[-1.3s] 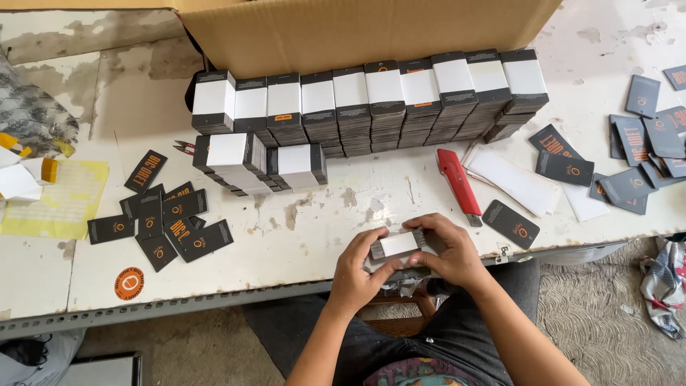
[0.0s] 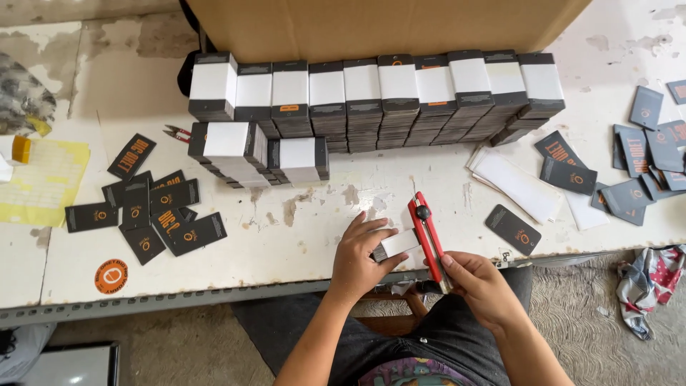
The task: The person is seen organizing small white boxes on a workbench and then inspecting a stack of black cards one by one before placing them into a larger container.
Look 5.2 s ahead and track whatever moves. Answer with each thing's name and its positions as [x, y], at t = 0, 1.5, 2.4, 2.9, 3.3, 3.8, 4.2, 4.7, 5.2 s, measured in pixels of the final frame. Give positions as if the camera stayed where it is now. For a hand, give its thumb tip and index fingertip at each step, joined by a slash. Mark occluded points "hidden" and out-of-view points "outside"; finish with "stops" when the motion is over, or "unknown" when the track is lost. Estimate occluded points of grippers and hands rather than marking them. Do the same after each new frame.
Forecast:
white-banded bundle of black cards: [397, 244] [395, 244] [383, 241] [384, 241] [378, 242] stops
red utility knife: [429, 240] [404, 243] [438, 239] [421, 240] [419, 245] [421, 217] [389, 217] stops
left hand: [410, 256]/[397, 231] [397, 261]/[389, 234] [395, 255]/[382, 235] [394, 257]/[385, 231] [390, 250]/[385, 235] [384, 245]/[372, 226] stops
right hand: [443, 258]/[426, 264] [420, 271]/[409, 276] [453, 266]/[439, 269] [434, 271]/[420, 271] [439, 267]/[429, 273] [436, 242]/[441, 239] [412, 241]/[416, 238] stops

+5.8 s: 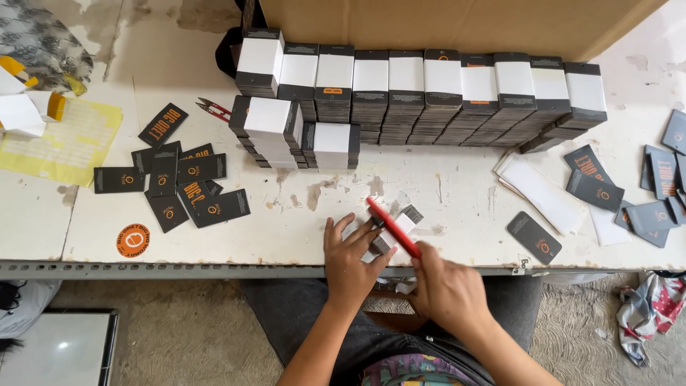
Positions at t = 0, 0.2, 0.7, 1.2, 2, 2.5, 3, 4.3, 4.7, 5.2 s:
white-banded bundle of black cards: [394, 231] [394, 229] [399, 245] [384, 258] [329, 130] stops
red utility knife: [394, 229] [424, 206] [434, 209] [436, 209] [436, 209] [436, 209] [438, 210] [639, 190] stops
stack of white paper strips: [540, 192] [540, 192] [540, 192] [540, 192] [540, 192] [540, 192] [540, 192] [530, 175] [527, 172] [509, 215]
black card with rounded corners: [534, 237] [534, 237] [534, 237] [534, 237] [534, 237] [534, 237] [534, 237] [534, 237] [534, 237] [537, 207]
left hand: [395, 248]/[379, 231] [395, 245]/[378, 229] [376, 250]/[390, 242] [364, 264]/[351, 215] [318, 219]/[309, 206] [319, 218]/[311, 205] [361, 215]/[332, 168] [374, 210]/[350, 170] stops
right hand: [420, 265]/[421, 249] [440, 242]/[446, 230] [444, 238]/[465, 208] [389, 280]/[390, 240] [333, 141]/[331, 132] [355, 177]/[359, 147] [450, 235]/[447, 220] [550, 206]/[553, 177] [540, 202]/[556, 167] [530, 237]/[539, 225]

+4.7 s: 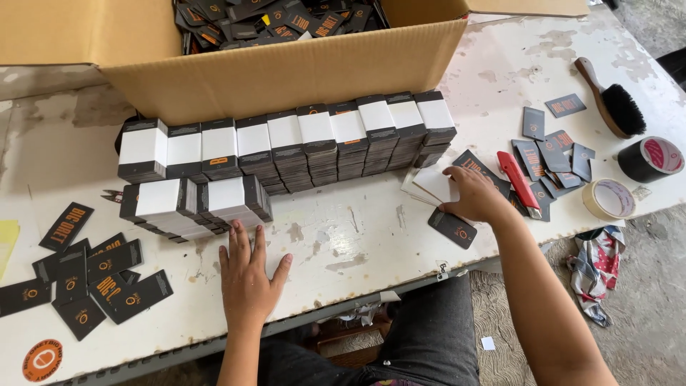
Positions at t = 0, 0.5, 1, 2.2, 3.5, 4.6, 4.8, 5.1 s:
stack of white paper strips: [429, 184] [423, 225] [488, 170] [491, 185] stops
black card with rounded corners: [452, 227] [441, 213] hidden hidden hidden hidden hidden hidden
left hand: [289, 257]/[259, 225] [290, 257]/[260, 225] [289, 257]/[260, 225] [284, 257]/[259, 235] [298, 209]/[297, 218] outside/[196, 16] outside outside
right hand: [440, 209]/[446, 175] [438, 243]/[442, 230] [488, 196]/[505, 156] [447, 215]/[454, 199] [386, 108]/[397, 87] outside outside outside

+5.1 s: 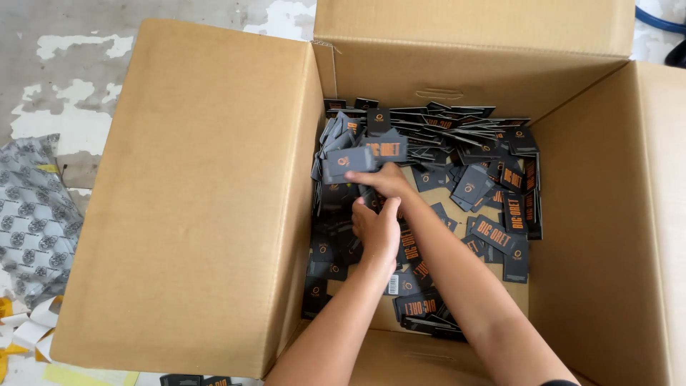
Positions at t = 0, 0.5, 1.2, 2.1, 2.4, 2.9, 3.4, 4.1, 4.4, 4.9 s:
handful of black cards: [359, 163] [351, 181] [352, 180] [375, 166] [362, 176] [365, 174] [452, 204] [476, 294] [472, 311] [457, 312]
handful of black cards: hidden hidden hidden hidden hidden hidden hidden [384, 265] [388, 278] [393, 287]
white paper strip with yellow tape: hidden hidden hidden hidden hidden hidden [489, 278] [506, 329] [506, 341] [507, 337]
left hand: [398, 200]/[364, 200] [318, 188]/[324, 203] [319, 185]/[330, 191] [373, 193]/[352, 183] [359, 193]/[334, 204] [374, 194]/[356, 194] [448, 247]/[432, 217] [427, 285]/[375, 231] [413, 275]/[374, 241] [422, 304]/[384, 270]
right hand: [346, 175]/[369, 170] [344, 184]/[365, 181] [345, 194]/[358, 182] [371, 186]/[371, 175] [342, 184]/[357, 178] [355, 186]/[366, 178] [432, 235]/[448, 196] [462, 316]/[468, 274] [454, 332]/[455, 289] [449, 333]/[435, 269]

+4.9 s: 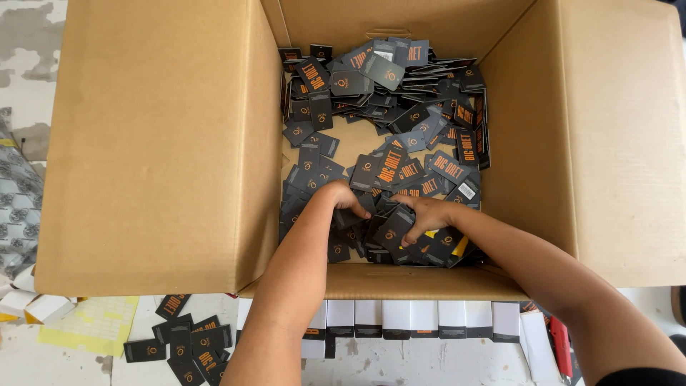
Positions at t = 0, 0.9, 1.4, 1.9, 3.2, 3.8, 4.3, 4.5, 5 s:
handful of black cards: [405, 225] [406, 204] [465, 190] [647, 307] outside outside stops
handful of black cards: [352, 214] [346, 200] [349, 120] [410, 166] outside outside [565, 341] [548, 334] [554, 313]
white paper strip with yellow tape: [450, 242] [458, 222] [498, 214] [657, 272] [541, 372] [535, 359] stops
left hand: [375, 222]/[345, 203] [372, 206]/[348, 172] [373, 123]/[349, 116] [427, 185]/[412, 158] outside outside [567, 347]/[546, 329] [549, 337]/[536, 314] [561, 376]/[526, 340]
right hand: [402, 247]/[391, 198] [407, 224]/[388, 177] [462, 161]/[464, 140] [648, 208]/[632, 207] [559, 354]/[592, 352] outside outside/[618, 383] [567, 363]/[584, 349] [577, 383]/[580, 367]

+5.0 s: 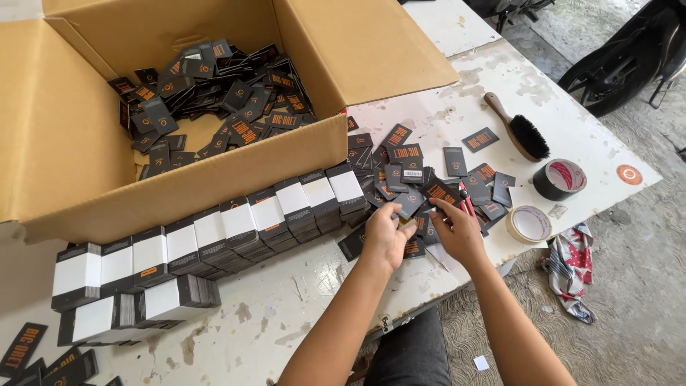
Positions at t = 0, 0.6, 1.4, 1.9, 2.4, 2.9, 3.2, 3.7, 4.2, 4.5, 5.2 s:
black card with orange logo: [408, 203] [361, 316] [309, 324] [317, 308] [316, 326] [292, 328] [282, 329] [285, 329] [289, 332] [271, 331] [268, 337]
white paper strip with yellow tape: [405, 225] [405, 225] [405, 225] [405, 225] [405, 225] [406, 231] [458, 228] [474, 212] [341, 295] [326, 322] [427, 333]
black card with orange lettering: hidden hidden hidden hidden hidden hidden hidden [439, 207] [308, 294] [299, 305] [304, 330]
left hand: [403, 205]/[386, 209] [317, 298]/[349, 282] [291, 324]/[306, 295] [306, 319]/[312, 297] [309, 325]/[324, 305] [284, 328]/[305, 310] [280, 311]/[293, 320] [282, 312]/[297, 313] [306, 347]/[303, 324] [288, 320]/[287, 314] [295, 331]/[282, 308]
right hand: [435, 215]/[432, 202] [364, 323]/[369, 307] [320, 332]/[326, 311] [327, 309]/[333, 296] [323, 317]/[316, 303] [410, 241]/[410, 237] [479, 231]/[478, 232] [498, 229]/[501, 231] [363, 306]/[361, 301] [345, 326]/[344, 321] [430, 316]/[423, 311]

